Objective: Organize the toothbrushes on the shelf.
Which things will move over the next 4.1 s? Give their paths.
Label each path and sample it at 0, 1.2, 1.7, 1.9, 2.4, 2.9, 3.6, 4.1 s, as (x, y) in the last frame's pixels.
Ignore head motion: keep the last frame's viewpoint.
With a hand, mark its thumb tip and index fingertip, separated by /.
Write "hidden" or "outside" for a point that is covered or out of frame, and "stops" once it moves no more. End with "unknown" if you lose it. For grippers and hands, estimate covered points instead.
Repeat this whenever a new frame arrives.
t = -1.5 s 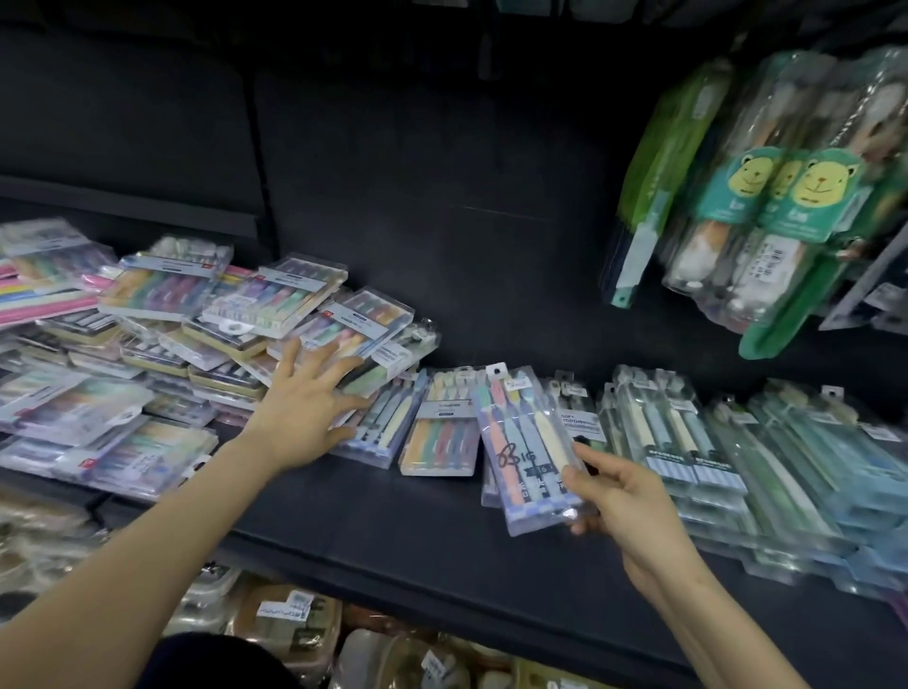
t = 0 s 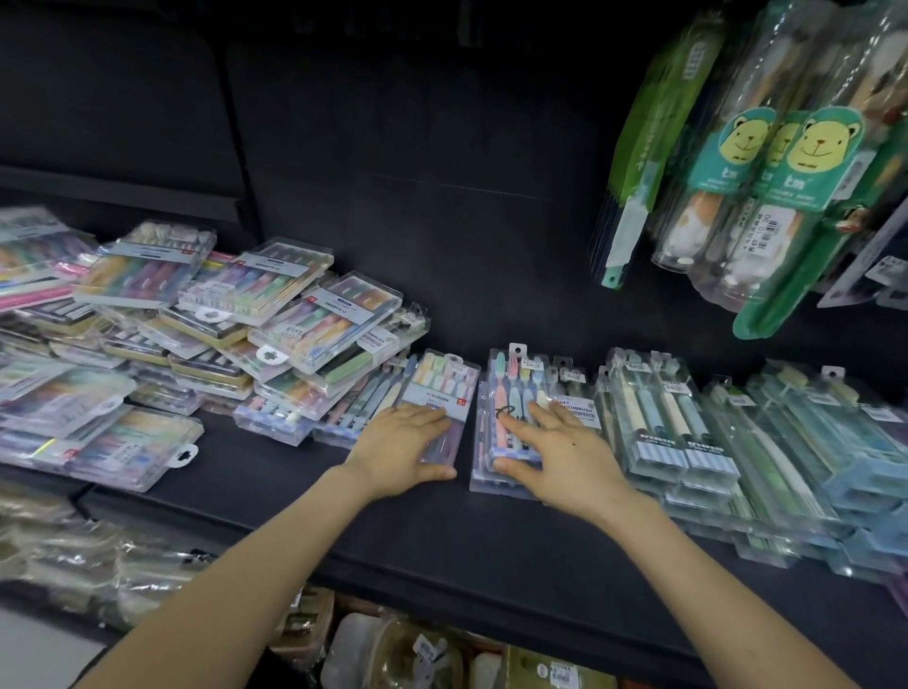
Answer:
white and green toothbrush twin pack: (372, 349) (376, 346) (472, 369) (587, 385) (579, 400) (584, 411) stops
pastel toothbrush multipack: (326, 321) (326, 321) (326, 321) (326, 321) (326, 321) (321, 321) (389, 371) (401, 482)
pastel toothbrush multipack: (260, 280) (260, 280) (260, 280) (260, 280) (260, 280) (265, 277) (267, 281) (295, 284)
left hand: (458, 466)/(454, 406) (360, 335)/(359, 302) (356, 335)/(356, 305) (355, 336)/(355, 307) (337, 364)/(325, 342) (250, 280)/(209, 267) (267, 285)/(227, 283) (275, 331)/(258, 277)
right hand: (491, 456)/(497, 405) (367, 343)/(364, 346) (484, 362)/(497, 331) (604, 385)/(622, 355) (609, 397)/(596, 404) (310, 324)/(345, 349) (410, 395)/(402, 391) (416, 533)/(410, 515)

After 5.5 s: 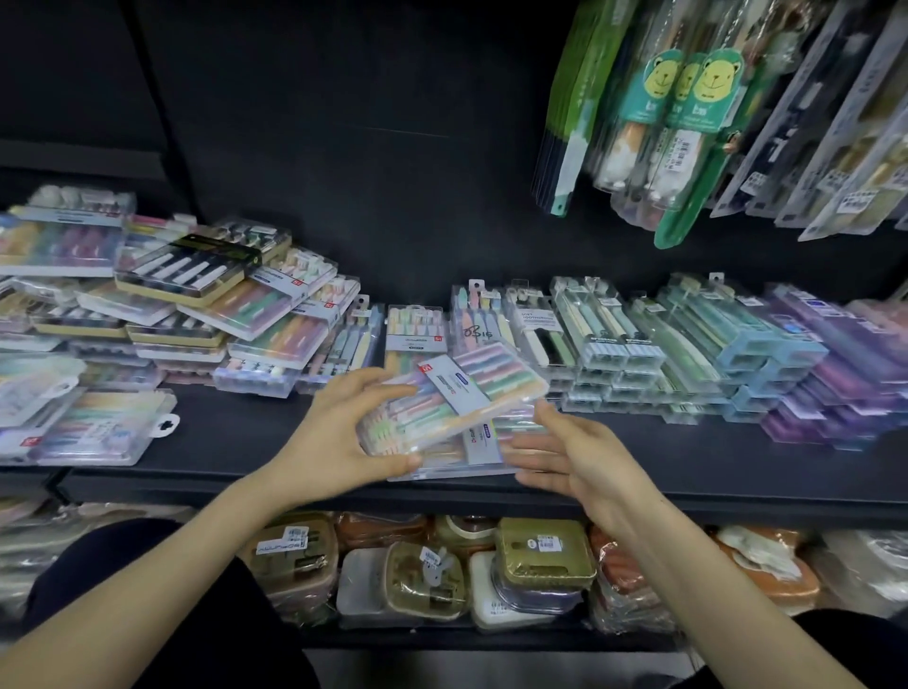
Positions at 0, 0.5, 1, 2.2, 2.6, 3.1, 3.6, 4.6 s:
pastel toothbrush multipack: (468, 448) (483, 460) (483, 460) hidden hidden hidden hidden hidden
pastel toothbrush multipack: (454, 396) (502, 419) (461, 416) (461, 416) (461, 416) (461, 416) hidden hidden
pastel toothbrush multipack: (301, 324) (301, 324) (301, 324) (370, 321) (449, 354) (475, 406) (465, 422) (456, 425)
pastel toothbrush multipack: (263, 294) (263, 294) (263, 294) (263, 294) hidden hidden hidden (341, 308)
black and gold toothbrush pack: (206, 263) (206, 263) (206, 263) (210, 253) (254, 276) (254, 276) (302, 293) (238, 233)
left hand: (421, 462)/(418, 387) (452, 478)/(469, 410) (335, 355)/(317, 340) (238, 266)/(198, 245) (382, 298)/(379, 280) (420, 361)/(415, 343) (328, 330)/(281, 316) (232, 270)/(209, 250)
right hand: (528, 401)/(521, 419) (550, 406)/(554, 413) (411, 357)/(416, 342) (388, 338)/(389, 303) (494, 358)/(469, 328) (473, 444)/(467, 345) (466, 457)/(428, 388) (394, 335)/(388, 315)

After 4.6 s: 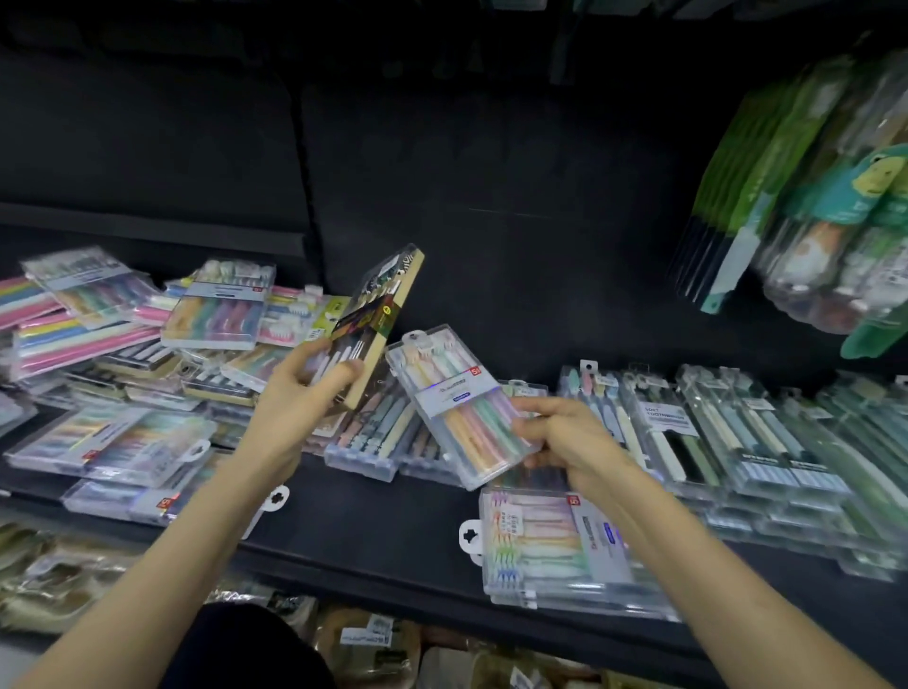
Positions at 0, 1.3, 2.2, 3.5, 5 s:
pastel toothbrush multipack: (460, 405) (619, 554) stops
black and gold toothbrush pack: (369, 324) (374, 346) (346, 326) (515, 388) (614, 412)
stack of Bio toothbrush packs: (376, 429) (376, 429) (384, 412) (384, 412) (383, 439)
left hand: (358, 357)/(338, 333) (367, 387)/(344, 351) (347, 373)/(319, 330) (375, 440)/(380, 404) (397, 439)/(368, 394)
right hand: (505, 428)/(502, 407) (554, 585)/(527, 485) (384, 429)/(422, 410) (529, 378)/(534, 349) (633, 403)/(634, 360)

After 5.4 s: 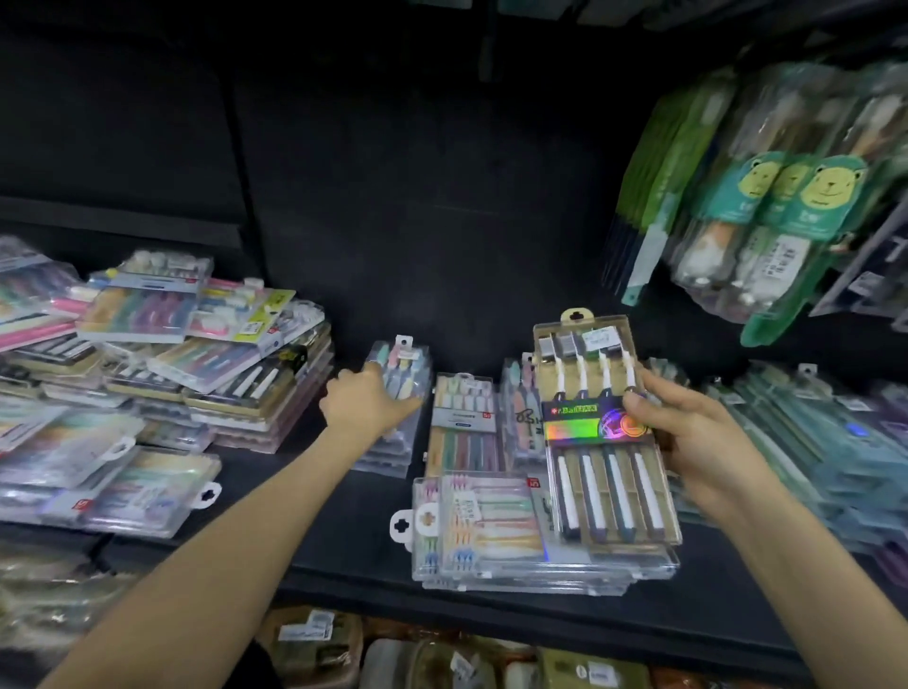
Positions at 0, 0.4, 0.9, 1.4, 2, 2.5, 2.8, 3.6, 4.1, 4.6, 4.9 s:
pastel toothbrush multipack: (546, 526) (546, 526) (546, 526) (556, 525) (564, 528) (543, 522) stops
black and gold toothbrush pack: (603, 429) (587, 480) (551, 518) (741, 560) (766, 598) (747, 584) stops
pastel toothbrush multipack: (146, 296) (146, 296) (146, 296) (146, 296) (146, 296) (146, 296) (146, 296) (152, 293) (139, 298) (212, 308) (384, 341)
long toothbrush pack with yellow label: (230, 311) (230, 311) (230, 311) (230, 311) (230, 311) (230, 311) (230, 311) (230, 311) (226, 313) (174, 306) (174, 306)
left hand: (420, 390)/(377, 373) (448, 357)/(450, 363) (464, 435)/(461, 421) (529, 513)/(526, 465) (580, 566)/(571, 499) (483, 469)/(471, 456) (288, 426)/(281, 422) (161, 305)/(110, 287) (105, 325)/(99, 330) (159, 340)/(166, 335) (289, 376)/(292, 362)
right hand: (615, 400)/(609, 368) (580, 438)/(554, 408) (515, 573)/(489, 453) (715, 616)/(673, 494) (768, 654)/(697, 555) (673, 503)/(659, 468) (472, 437)/(463, 417) (232, 326)/(279, 313) (261, 333)/(265, 338) (228, 308)/(225, 299) (399, 347)/(392, 332)

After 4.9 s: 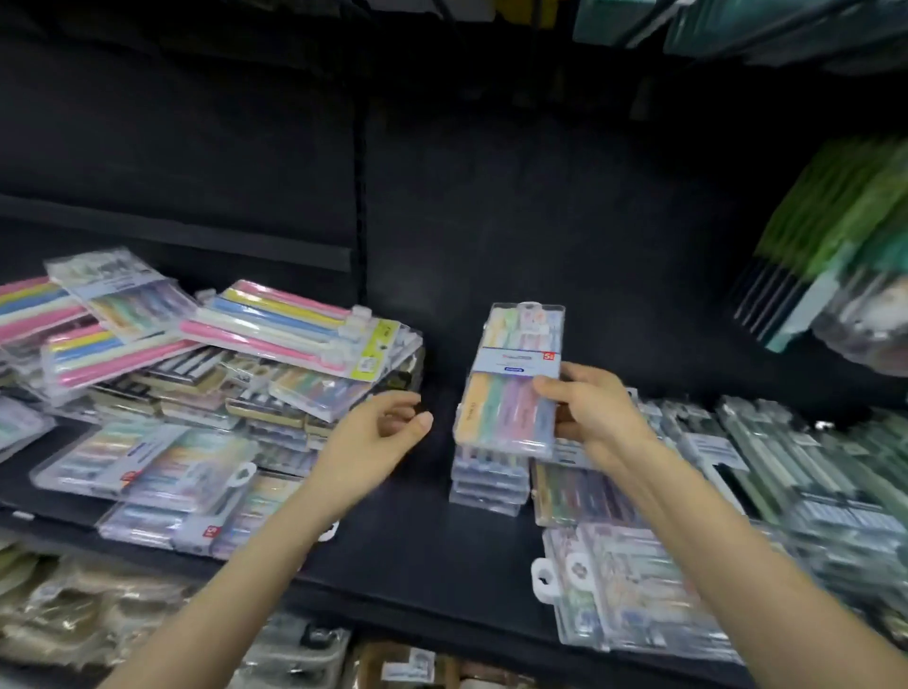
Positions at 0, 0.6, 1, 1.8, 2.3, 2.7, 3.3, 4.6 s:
pastel toothbrush multipack: hidden hidden hidden hidden hidden (646, 589) (646, 589) (578, 435)
pastel toothbrush multipack: (674, 590) (674, 590) (674, 590) (674, 590) (674, 590) (677, 515) (571, 451) hidden
stack of Bio toothbrush packs: (491, 466) (491, 466) (491, 466) (491, 466) (491, 466) (491, 466) (497, 423) (497, 421)
pastel toothbrush multipack: (512, 378) (720, 573) (686, 569) (577, 430) (586, 461) (586, 461) hidden hidden
left hand: (424, 412)/(421, 396) (643, 541)/(623, 474) (625, 525)/(597, 478) (532, 479)/(534, 465) (561, 524)/(562, 506) (575, 554)/(560, 495) (494, 431)/(471, 407) (484, 444)/(464, 414)
right hand: (532, 385)/(522, 369) (729, 537)/(685, 511) (686, 640)/(627, 506) (531, 398)/(570, 397) (570, 471)/(558, 438) (634, 529)/(618, 415) (550, 388)/(581, 388) (546, 390)/(587, 404)

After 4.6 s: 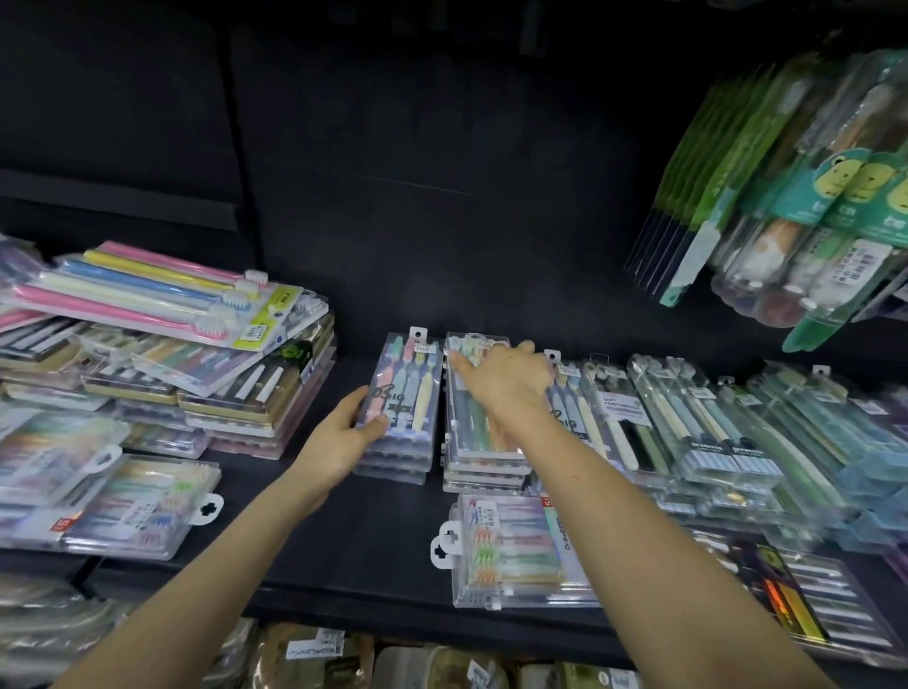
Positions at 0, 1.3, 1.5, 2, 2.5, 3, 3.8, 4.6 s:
pastel toothbrush multipack: hidden hidden (561, 567) (556, 567) (554, 571) (560, 482) (496, 364) (497, 364)
pastel toothbrush multipack: (532, 547) (565, 563) (547, 438) (499, 394) (511, 390) stops
pastel toothbrush multipack: (485, 398) (498, 413) (498, 413) hidden hidden hidden hidden hidden
stack of Bio toothbrush packs: (393, 466) (393, 466) (393, 466) (393, 466) (393, 466) (393, 466) (404, 465) (377, 475)
left hand: (387, 411)/(371, 382) (380, 473)/(374, 449) (375, 464)/(370, 443) (482, 595)/(473, 504) (484, 595)/(474, 484) (365, 413)/(373, 409) (418, 410)/(379, 424) (398, 428)/(382, 435)
right hand: (455, 353)/(500, 367) (556, 607)/(539, 504) (516, 437)/(546, 389) (544, 391)/(555, 398) (567, 625)/(552, 513) (570, 544)/(570, 444) (501, 390)/(524, 357) (538, 396)/(555, 369)

